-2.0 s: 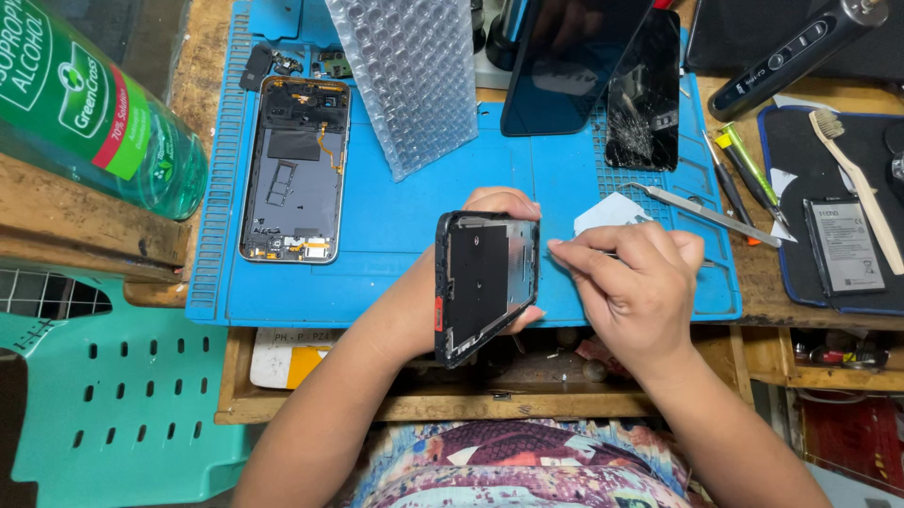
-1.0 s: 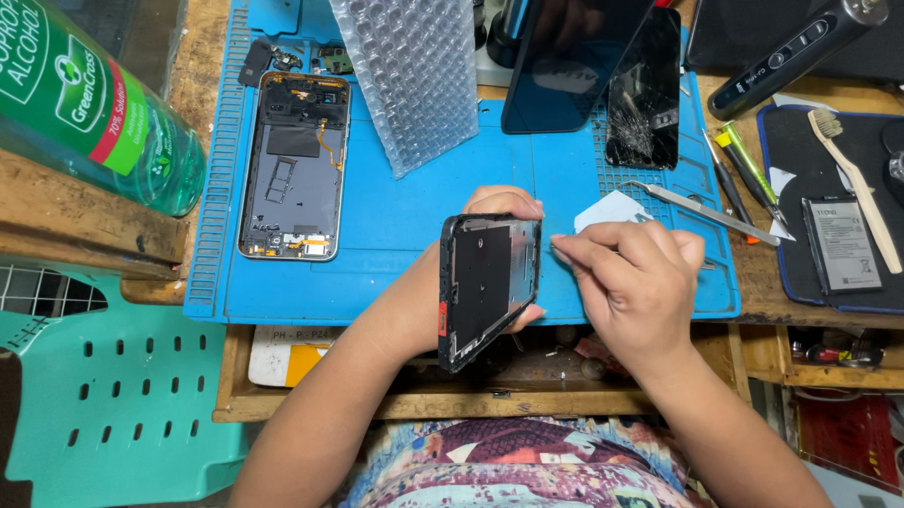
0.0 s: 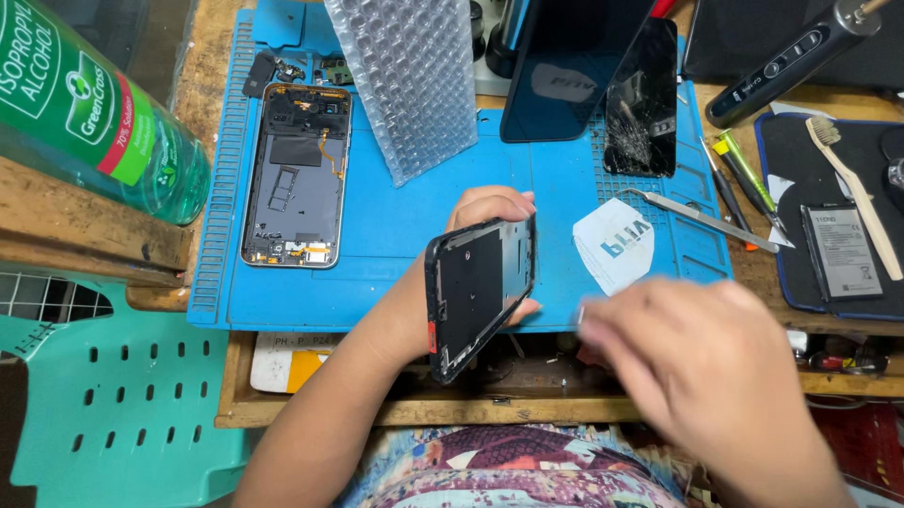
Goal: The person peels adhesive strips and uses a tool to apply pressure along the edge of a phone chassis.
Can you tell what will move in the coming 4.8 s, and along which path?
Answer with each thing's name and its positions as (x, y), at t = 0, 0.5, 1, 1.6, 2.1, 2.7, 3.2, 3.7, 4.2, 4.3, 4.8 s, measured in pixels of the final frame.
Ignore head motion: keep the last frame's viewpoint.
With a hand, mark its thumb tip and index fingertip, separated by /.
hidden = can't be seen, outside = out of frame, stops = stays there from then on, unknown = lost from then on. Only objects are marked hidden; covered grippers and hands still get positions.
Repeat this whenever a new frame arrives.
black phone chassis: (480, 294) (414, 317) (496, 296) (490, 299) (491, 299) (490, 298) stops
metal craft knife: (582, 313) hidden hidden (709, 241) (709, 247) (712, 246) (710, 243) (706, 243) (705, 246) stops
left hand: (542, 313)/(525, 212) (500, 314)/(455, 235) (556, 320)/(539, 219) (546, 318)/(534, 218) (547, 318)/(535, 217) (547, 315)/(537, 218) (545, 314)/(535, 217) stops
right hand: (593, 343)/(600, 327) (614, 447)/(602, 423) (655, 319)/(656, 290) (554, 233)/(562, 234) (551, 233)/(560, 236) (548, 235)/(555, 235) (547, 232)/(554, 235) (545, 231)/(553, 234) (548, 238)/(552, 242) (545, 243)/(550, 246) (547, 246)/(551, 250)

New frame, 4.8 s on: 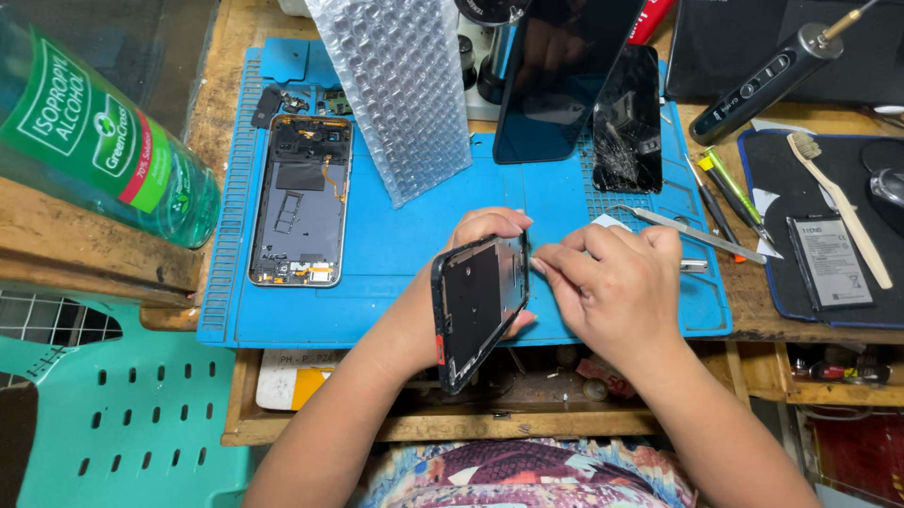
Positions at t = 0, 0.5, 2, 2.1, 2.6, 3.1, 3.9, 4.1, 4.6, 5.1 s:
left hand: (537, 324)/(520, 233) (537, 324)/(517, 230) (535, 325)/(516, 277) (537, 324)/(510, 278) (535, 325)/(520, 254) (534, 322)/(518, 242) (534, 321)/(514, 273) (534, 322)/(521, 264) (533, 321)/(514, 234) (533, 321)/(514, 248)

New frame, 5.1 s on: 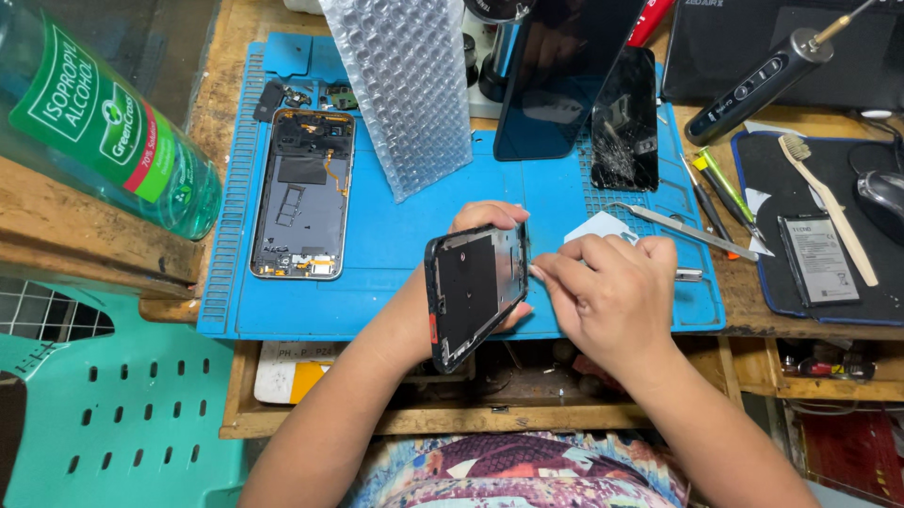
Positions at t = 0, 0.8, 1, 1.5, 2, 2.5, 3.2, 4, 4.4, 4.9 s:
metal craft knife: (686, 274) (686, 278) (688, 277) (690, 272) (682, 268) (587, 262) (579, 264) (592, 267) (585, 264) (584, 266)
left hand: (534, 316)/(516, 243) (534, 315)/(512, 226) (537, 316)/(517, 228) (533, 314)/(514, 231) (532, 313)/(508, 226) (537, 314)/(519, 246) (533, 317)/(521, 259) (533, 317)/(517, 259) (533, 316)/(520, 251) (533, 316)/(521, 259)
right hand: (540, 272)/(542, 275) (539, 276)/(541, 280) (540, 273)/(542, 275) (543, 272)/(545, 274) (547, 261)/(552, 259) (555, 268)/(539, 260) stops

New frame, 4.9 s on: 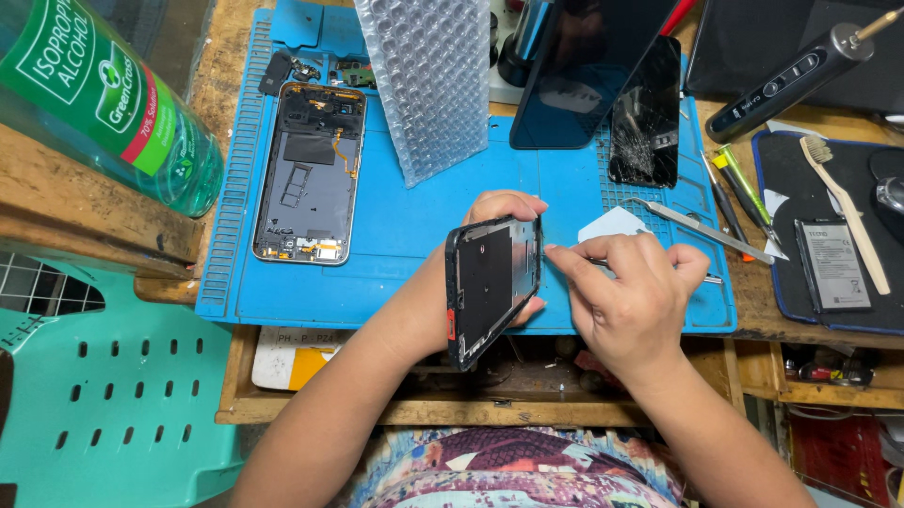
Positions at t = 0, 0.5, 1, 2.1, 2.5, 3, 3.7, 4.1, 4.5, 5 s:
metal craft knife: (600, 262) (712, 294) (612, 262) (609, 266) (611, 274) (602, 265) (708, 308) (600, 268) (708, 296) (617, 260)
left hand: (547, 313)/(537, 254) (546, 313)/(532, 252) (548, 315)/(539, 248) (550, 313)/(532, 216) (547, 310)/(531, 218) (548, 314)/(534, 220) (544, 308)/(531, 263) (546, 314)/(538, 223) (545, 312)/(540, 229) (547, 313)/(538, 222)
right hand: (568, 267)/(552, 256) (575, 287)/(552, 268) (567, 265)/(556, 257) (563, 272)/(557, 259) (565, 278)/(556, 268) (565, 270)/(556, 257) (576, 292)/(551, 269) (566, 271)/(555, 257) (572, 281)/(552, 260) (572, 243)/(575, 231)

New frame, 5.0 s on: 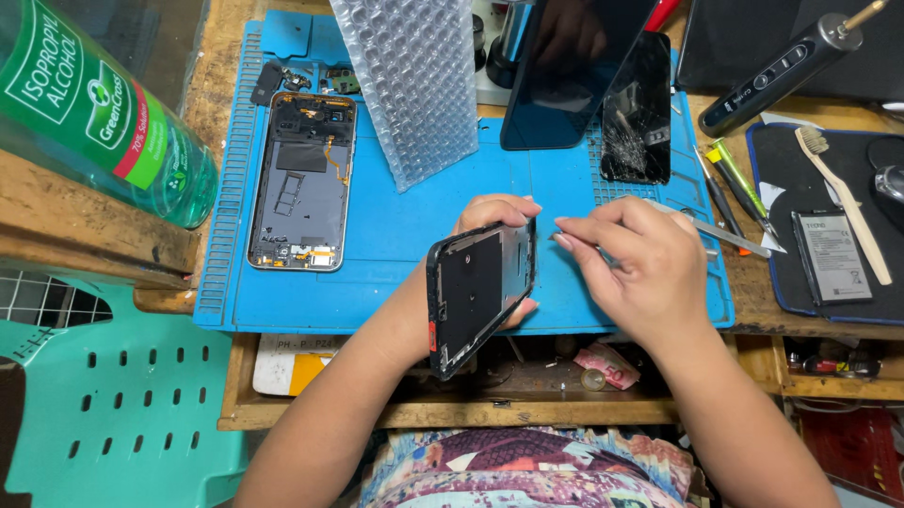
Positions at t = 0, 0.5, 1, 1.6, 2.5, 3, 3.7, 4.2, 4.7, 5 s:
metal craft knife: (607, 255) (602, 244) (699, 245) (701, 248) (700, 262) (699, 263) (700, 278) stops
right hand: (563, 241)/(565, 229) (548, 224)/(554, 220) (544, 230)/(549, 227) (546, 237)/(549, 235) (546, 257)/(548, 253) (546, 258)/(547, 255) (548, 274)/(546, 269) stops

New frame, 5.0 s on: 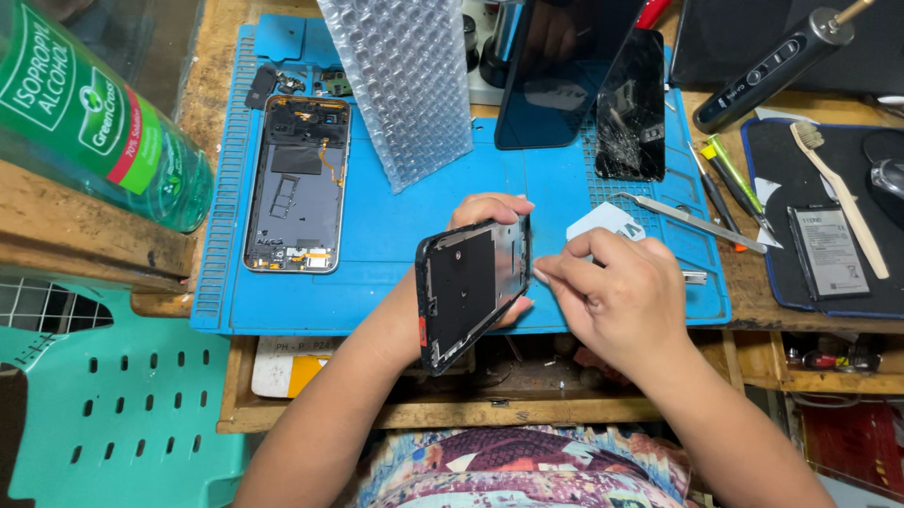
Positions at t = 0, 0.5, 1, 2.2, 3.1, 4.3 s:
metal craft knife: (692, 277) (693, 285) (695, 286) (690, 310) (563, 260) (568, 272)
left hand: (536, 306)/(512, 216) (538, 304)/(516, 215) (535, 307)/(518, 220) (530, 307)/(503, 288) (533, 308)/(510, 218) (533, 313)/(517, 221)
right hand: (543, 276)/(544, 271) (543, 280)/(543, 275) (548, 279)/(542, 272) (563, 299)/(541, 281) (544, 264)/(547, 243) (549, 275)/(546, 263)

